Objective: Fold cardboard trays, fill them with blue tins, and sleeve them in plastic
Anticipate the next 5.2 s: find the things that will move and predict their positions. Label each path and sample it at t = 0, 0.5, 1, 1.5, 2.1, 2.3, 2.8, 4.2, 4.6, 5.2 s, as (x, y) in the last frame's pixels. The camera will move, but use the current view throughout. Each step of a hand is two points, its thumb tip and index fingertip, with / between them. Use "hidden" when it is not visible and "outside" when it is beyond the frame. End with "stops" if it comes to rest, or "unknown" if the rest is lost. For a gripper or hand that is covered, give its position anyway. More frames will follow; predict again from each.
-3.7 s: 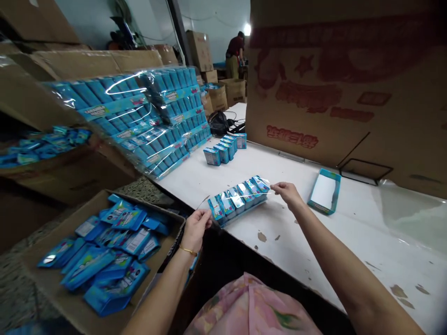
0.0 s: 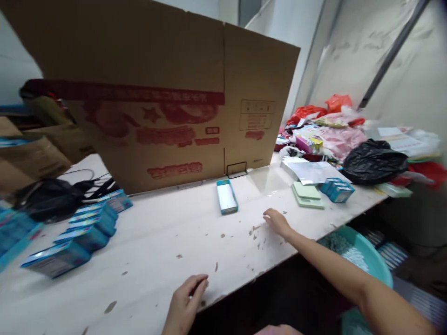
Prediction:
blue cardboard tray: (226, 196) (226, 196) (226, 196) (197, 221) (180, 245) stops
bunch of four blue tins: (75, 242) (75, 242) (75, 242) (75, 242) (75, 242) (83, 245) (86, 283) (170, 228) (177, 226) (169, 229)
pair of blue tins: (108, 206) (108, 206) (108, 206) (108, 206) (108, 206) (108, 206) (108, 206) (108, 206) (108, 206) (81, 282)
right hand: (265, 219)/(261, 217) (309, 189)/(307, 191) (283, 182)/(282, 180) (205, 239)/(202, 243) (79, 227)/(85, 211) (71, 213)/(83, 198) (47, 261)/(69, 251) (174, 203)/(164, 205) (178, 203)/(171, 207) (160, 236)/(151, 221)

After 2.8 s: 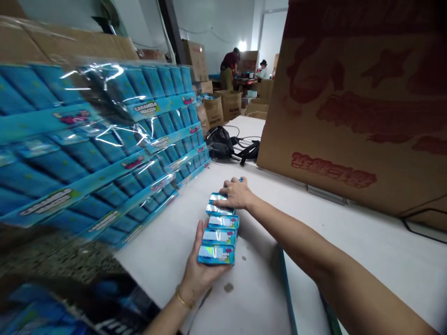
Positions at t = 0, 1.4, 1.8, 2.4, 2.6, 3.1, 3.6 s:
bunch of four blue tins: (219, 233) (312, 259) (306, 248) (312, 261) (316, 260) stops
pair of blue tins: (237, 184) (237, 184) (237, 184) (216, 227) (237, 235) outside outside
left hand: (223, 253)/(201, 221) (310, 268)/(292, 231) (304, 244)/(288, 222) (223, 245)/(214, 205) (243, 261)/(238, 227) outside/(255, 309) outside
right hand: (212, 202)/(219, 197) (369, 255)/(327, 228) (344, 237)/(316, 224) (320, 287)/(312, 247) outside/(304, 324) outside/(276, 327) outside

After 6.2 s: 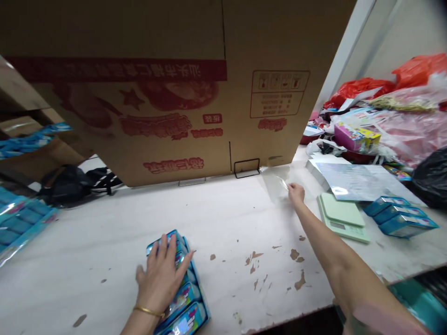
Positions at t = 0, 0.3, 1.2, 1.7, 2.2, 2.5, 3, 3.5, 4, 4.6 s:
blue cardboard tray: (180, 290) (180, 290) (180, 290) (180, 290) (180, 290) (180, 290) (179, 325) outside outside outside
bunch of four blue tins: (170, 263) (170, 263) (170, 263) (170, 263) (170, 263) (170, 263) (170, 303) (171, 303) (167, 309) (167, 309)
pair of blue tins: (183, 314) (183, 314) (183, 314) (183, 314) (183, 314) (183, 314) outside outside outside outside
clear plastic sleeve: (278, 185) (205, 214) (153, 280) (159, 255) (121, 192) (159, 223) (159, 243) (162, 247) (161, 243) (155, 243)
left hand: (188, 254)/(180, 236) (211, 256)/(194, 231) outside/(138, 316) (115, 281)/(105, 270) (94, 235)/(106, 228) (145, 247)/(152, 245) (140, 280)/(156, 276) (142, 297)/(136, 282) (144, 279)/(145, 282) (139, 308)/(140, 310)
right hand: (280, 184)/(280, 190) (209, 235)/(216, 235) (169, 297)/(170, 298) (195, 236)/(194, 228) (169, 200)/(175, 197) (178, 230)/(181, 233) (181, 255)/(184, 254) (193, 262)/(191, 256) (184, 250)/(183, 253) (188, 280)/(182, 279)

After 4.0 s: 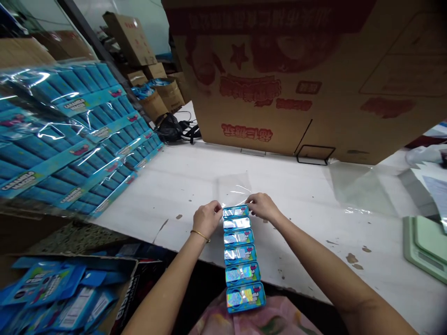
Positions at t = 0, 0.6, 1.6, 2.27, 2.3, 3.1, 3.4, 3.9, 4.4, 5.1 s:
blue cardboard tray: (240, 260) (240, 260) (240, 260) (240, 260) (240, 260) (208, 238) (205, 239) (213, 234) (216, 236) (217, 236)
bunch of four blue tins: (237, 233) (237, 233) (237, 233) (237, 233) (237, 233) (219, 219) (215, 220) (222, 215) stops
pair of blue tins: (244, 286) (244, 286) (244, 286) (244, 286) (244, 286) (180, 242) (175, 244) (185, 238) (187, 239) (189, 240)
clear plastic sleeve: (234, 191) (233, 189) (240, 199) (241, 244) (241, 244) (211, 225) (208, 225) (214, 223) stops
left hand: (222, 210)/(221, 212) (221, 226)/(222, 227) (224, 224)/(223, 230) (223, 286)/(219, 296) (223, 292)/(218, 302) (157, 230)/(166, 236) (158, 244)/(174, 240) (181, 253)/(187, 244) (169, 245)/(178, 241) (174, 245)/(179, 245)
right hand: (250, 203)/(247, 205) (255, 226)/(250, 223) (256, 228)/(257, 231) (265, 282)/(268, 290) (266, 289)/(269, 297) (206, 261)/(205, 268) (257, 201)/(253, 202) (245, 218)/(241, 214) (251, 202)/(248, 205) (246, 214)/(244, 209)

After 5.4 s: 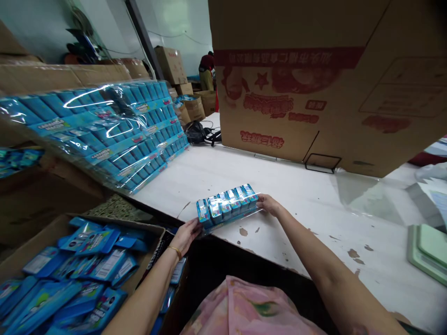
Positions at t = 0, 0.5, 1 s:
blue cardboard tray: (230, 215) (229, 211) (197, 172)
bunch of four blue tins: (238, 200) (237, 197) (207, 163)
pair of blue tins: (209, 211) (207, 206) (170, 162)
clear plastic sleeve: (230, 206) (228, 203) (199, 170)
left hand: (200, 218)/(202, 218) (197, 205)/(196, 213) (164, 178)/(166, 185)
right hand: (255, 206)/(252, 201) (254, 189)/(257, 193) (223, 154)/(230, 160)

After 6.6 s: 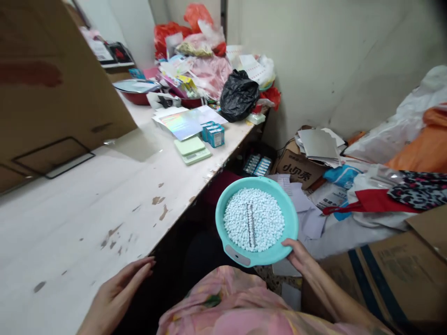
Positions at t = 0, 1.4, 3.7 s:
teal basket of white candies: (256, 220) (80, 250) hidden
metal tube scoop: (251, 225) (54, 240) hidden
left hand: (154, 269)/(152, 259) outside (223, 171)/(226, 157)
right hand: (284, 243)/(279, 232) (61, 246)/(39, 251) (269, 237)/(268, 238)

